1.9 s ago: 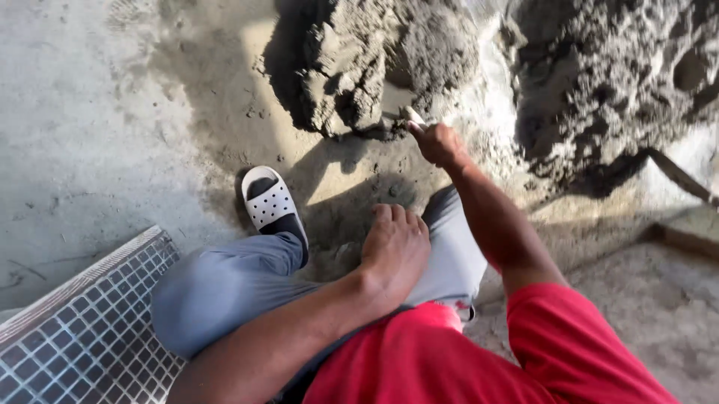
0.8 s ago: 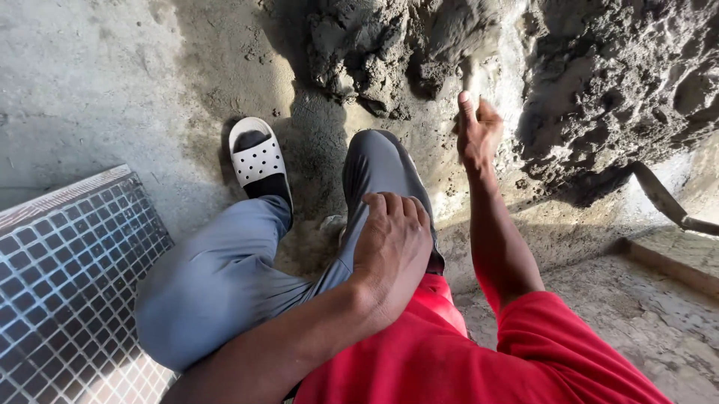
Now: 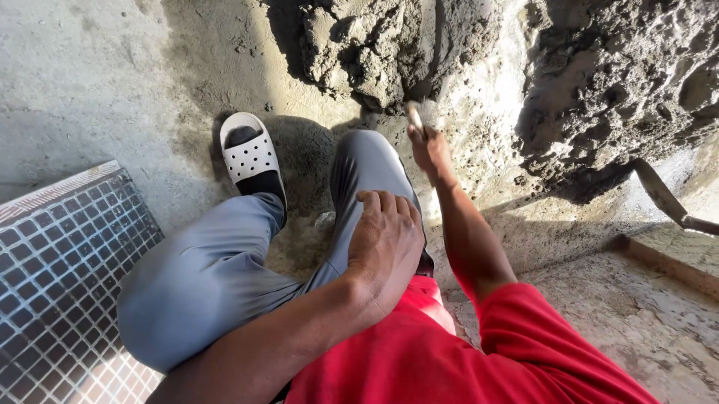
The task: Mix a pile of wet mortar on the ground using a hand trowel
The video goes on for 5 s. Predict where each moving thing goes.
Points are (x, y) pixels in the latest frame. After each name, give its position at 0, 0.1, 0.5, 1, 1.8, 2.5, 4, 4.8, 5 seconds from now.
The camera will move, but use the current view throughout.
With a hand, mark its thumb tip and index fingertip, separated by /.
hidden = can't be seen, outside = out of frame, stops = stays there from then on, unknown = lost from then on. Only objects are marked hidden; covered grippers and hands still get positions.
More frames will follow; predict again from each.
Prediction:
hand trowel with wooden handle: (416, 107) (424, 126) (442, 70) outside (434, 143) (493, 40) (443, 79) (472, 32) (435, 94)
left hand: (389, 235)/(383, 200) (384, 236)/(380, 199) (384, 234)/(378, 203) (387, 250)/(387, 206) (392, 246)/(385, 206) (397, 235)/(391, 196) (395, 240)/(394, 198) stops
right hand: (415, 129)/(415, 145) (426, 162)/(425, 175) (447, 111)/(430, 127) (531, 24)/(517, 37) (438, 173)/(435, 181) (482, 78)/(458, 90) (442, 108)/(424, 127) (467, 74)/(449, 73) (443, 130)/(427, 140)

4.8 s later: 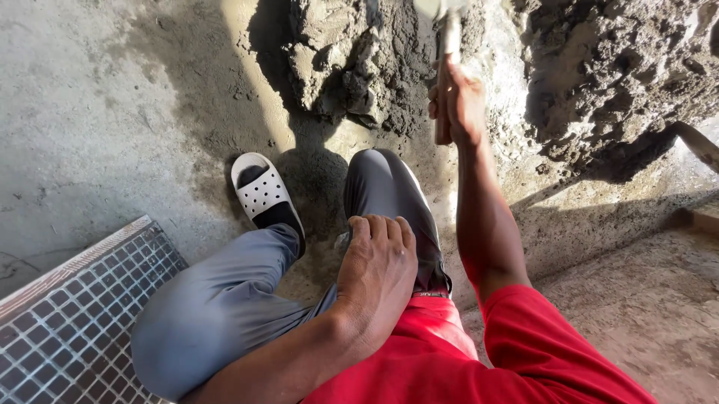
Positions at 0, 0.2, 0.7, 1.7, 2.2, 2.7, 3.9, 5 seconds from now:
hand trowel with wooden handle: (448, 28) (425, 95) (426, 97) (423, 63) (446, 111) (467, 36) (442, 47) (436, 76)
right hand: (451, 71)/(433, 72) (439, 129)/(425, 142) (426, 138)/(424, 135) (437, 95)/(445, 74) (449, 134)/(442, 157) (447, 91)/(467, 68) (443, 96)/(452, 74) (429, 120)/(423, 117)

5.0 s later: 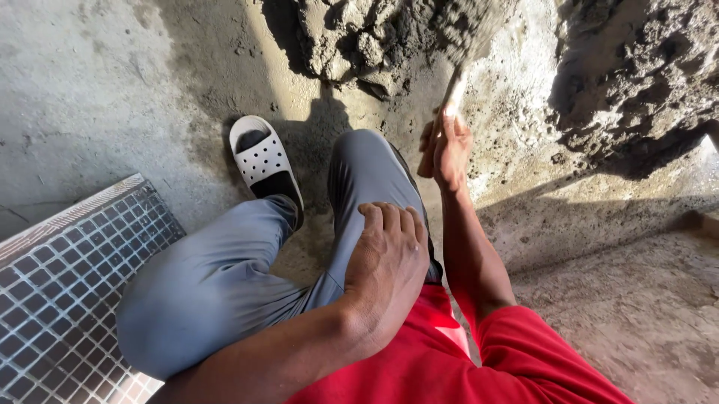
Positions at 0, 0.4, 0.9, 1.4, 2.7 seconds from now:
hand trowel with wooden handle: (460, 65) (447, 42) (403, 156) (436, 30) outside
left hand: (395, 244)/(384, 212) (390, 247)/(384, 214) (384, 243)/(375, 198) (388, 241)/(380, 199) (444, 240)/(436, 224)
right hand: (445, 113)/(440, 108) (460, 94)/(455, 85) (416, 168)/(426, 175) (444, 69)/(459, 80) (393, 94)/(399, 110)

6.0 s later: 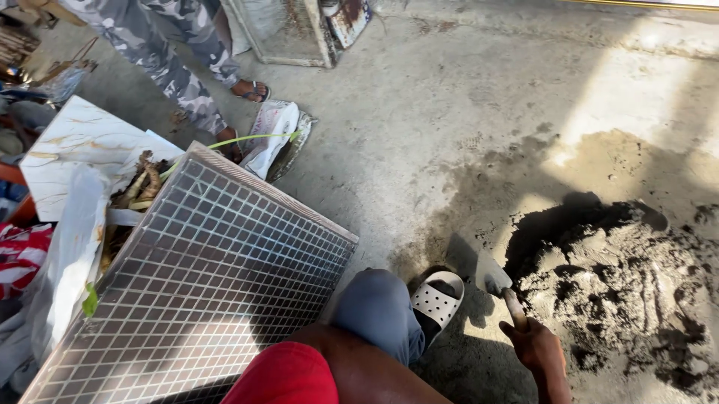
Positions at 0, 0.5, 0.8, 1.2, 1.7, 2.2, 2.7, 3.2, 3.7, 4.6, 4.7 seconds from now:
hand trowel with wooden handle: (498, 283) (486, 278) (490, 281) (489, 280) (486, 279) (476, 283) (467, 304) (573, 274) (475, 299) (561, 299) (470, 275)
right hand: (502, 323)/(518, 333) (491, 322)/(503, 336) (495, 322)/(506, 334) (492, 320)/(503, 330) (488, 317)/(502, 332) (480, 320)/(491, 330) (473, 316)/(481, 336) (561, 303)/(548, 313) (486, 329)/(499, 355) (548, 308)/(532, 305) (474, 306)/(470, 315)

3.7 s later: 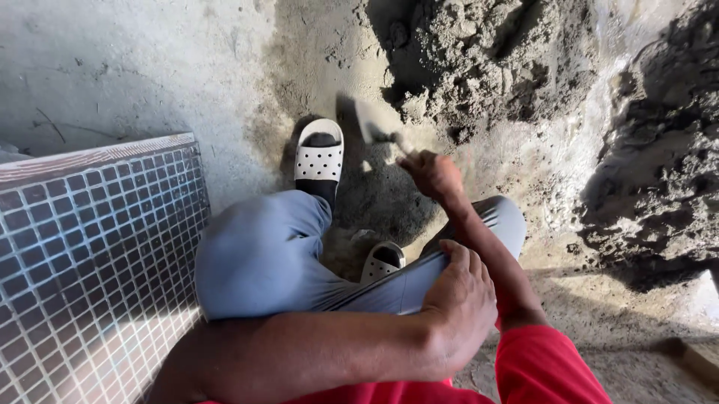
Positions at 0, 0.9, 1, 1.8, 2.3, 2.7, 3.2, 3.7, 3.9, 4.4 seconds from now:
hand trowel with wooden handle: (384, 130) (472, 98) (369, 107) (513, 63) (514, 86) (493, 78) (436, 122) (584, 69) (434, 89) (442, 63)
left hand: (453, 315)/(460, 268) (452, 312)/(458, 270) (461, 311)/(466, 268) (465, 304)/(466, 262) (452, 337)/(466, 267) (454, 323)/(459, 276) (465, 327)/(467, 285) (455, 319)/(474, 273) (463, 325)/(471, 269) (496, 328)/(492, 281)
right hand: (404, 157)/(424, 175) (460, 117)/(443, 117) (385, 142)/(384, 153) (522, 75)/(504, 93) (522, 124)/(518, 157) (497, 122)/(502, 151) (444, 144)/(456, 171) (572, 95)/(555, 120) (444, 145)/(442, 142) (445, 103)/(434, 122)

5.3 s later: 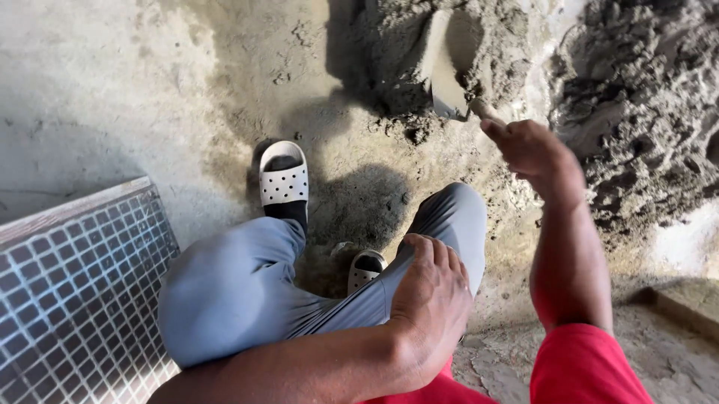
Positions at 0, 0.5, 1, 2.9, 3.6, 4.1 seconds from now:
hand trowel with wooden handle: (461, 99) (457, 78) (520, 80) hidden hidden (485, 136)
left hand: (433, 308)/(427, 258) (448, 302)/(438, 263) (435, 315)/(437, 274) (384, 241)/(384, 234) unknown
right hand: (488, 135)/(492, 127) (451, 118)/(447, 150) (500, 125)/(477, 140) unknown

